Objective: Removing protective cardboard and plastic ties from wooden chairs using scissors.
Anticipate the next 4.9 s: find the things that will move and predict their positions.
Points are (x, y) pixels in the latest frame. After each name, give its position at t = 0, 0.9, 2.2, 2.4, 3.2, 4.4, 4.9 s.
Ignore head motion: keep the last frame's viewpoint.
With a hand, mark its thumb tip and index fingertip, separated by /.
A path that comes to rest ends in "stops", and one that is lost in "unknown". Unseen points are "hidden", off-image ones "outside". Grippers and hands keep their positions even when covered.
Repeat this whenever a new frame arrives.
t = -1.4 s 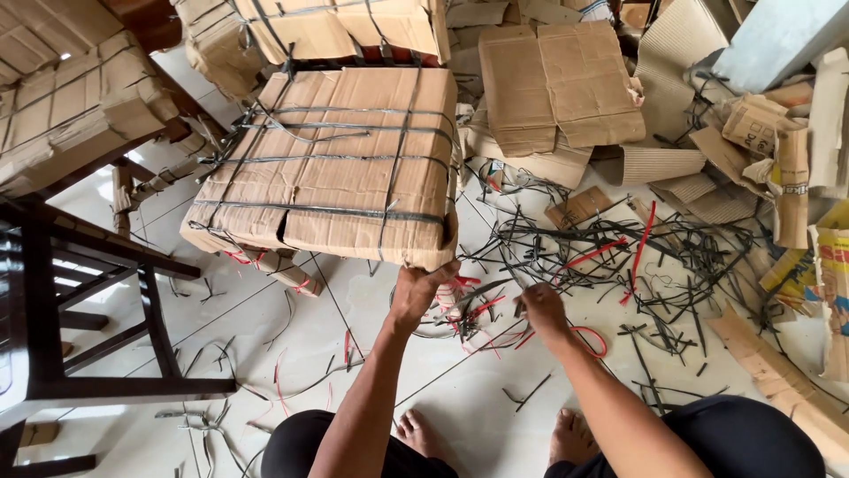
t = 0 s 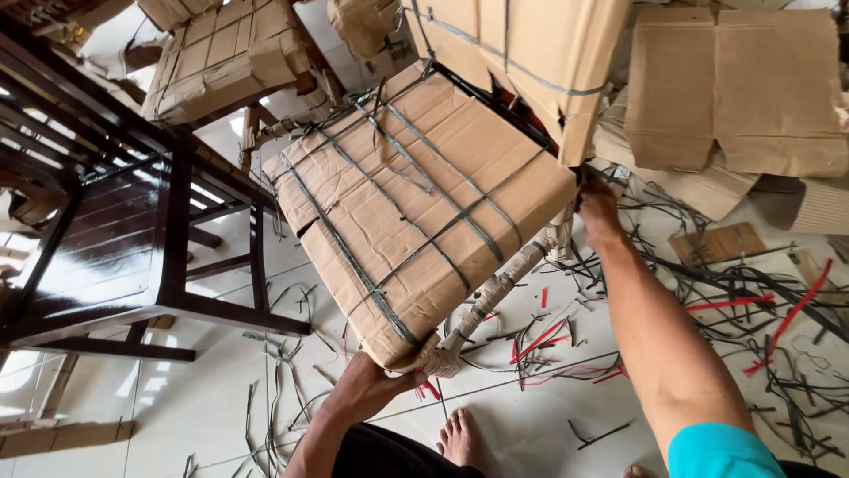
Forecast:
cardboard-wrapped wooden chair: (424, 206) (448, 194) (419, 148) (419, 149) (405, 147) stops
small dark metal scissors: (593, 174) (665, 170) (621, 145) (636, 177) (500, 400) (532, 288) (570, 304)
left hand: (426, 374)/(423, 341) (313, 310)/(300, 292) (322, 186)/(283, 187) (338, 225)/(273, 220) (480, 404)/(488, 400) (585, 452)/(563, 457) unknown
right hand: (570, 190)/(565, 167) (638, 192)/(635, 200) (616, 150)/(607, 156) (632, 180)/(617, 187) (504, 400)/(510, 426) (581, 309)/(580, 318) (621, 328)/(627, 329)

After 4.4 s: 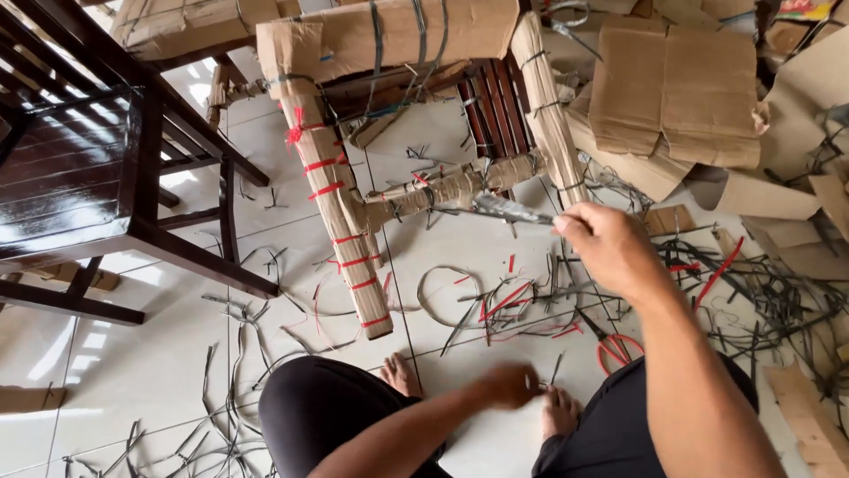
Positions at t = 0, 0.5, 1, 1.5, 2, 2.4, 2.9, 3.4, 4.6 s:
small dark metal scissors: (520, 212) (551, 226) (543, 224) (559, 183) (552, 176) (515, 181) (527, 168) (572, 114) (540, 184)
black plastic tie piece: hidden hidden hidden hidden hidden (487, 166) (483, 156) (516, 147) hidden
right hand: (561, 228)/(559, 239) (593, 242)/(597, 246) (575, 237)/(582, 243) (589, 194)/(584, 206) (565, 200)/(559, 201) (530, 203)/(529, 209) (544, 183)/(536, 191) (573, 144)/(566, 159) (543, 194)/(530, 209)

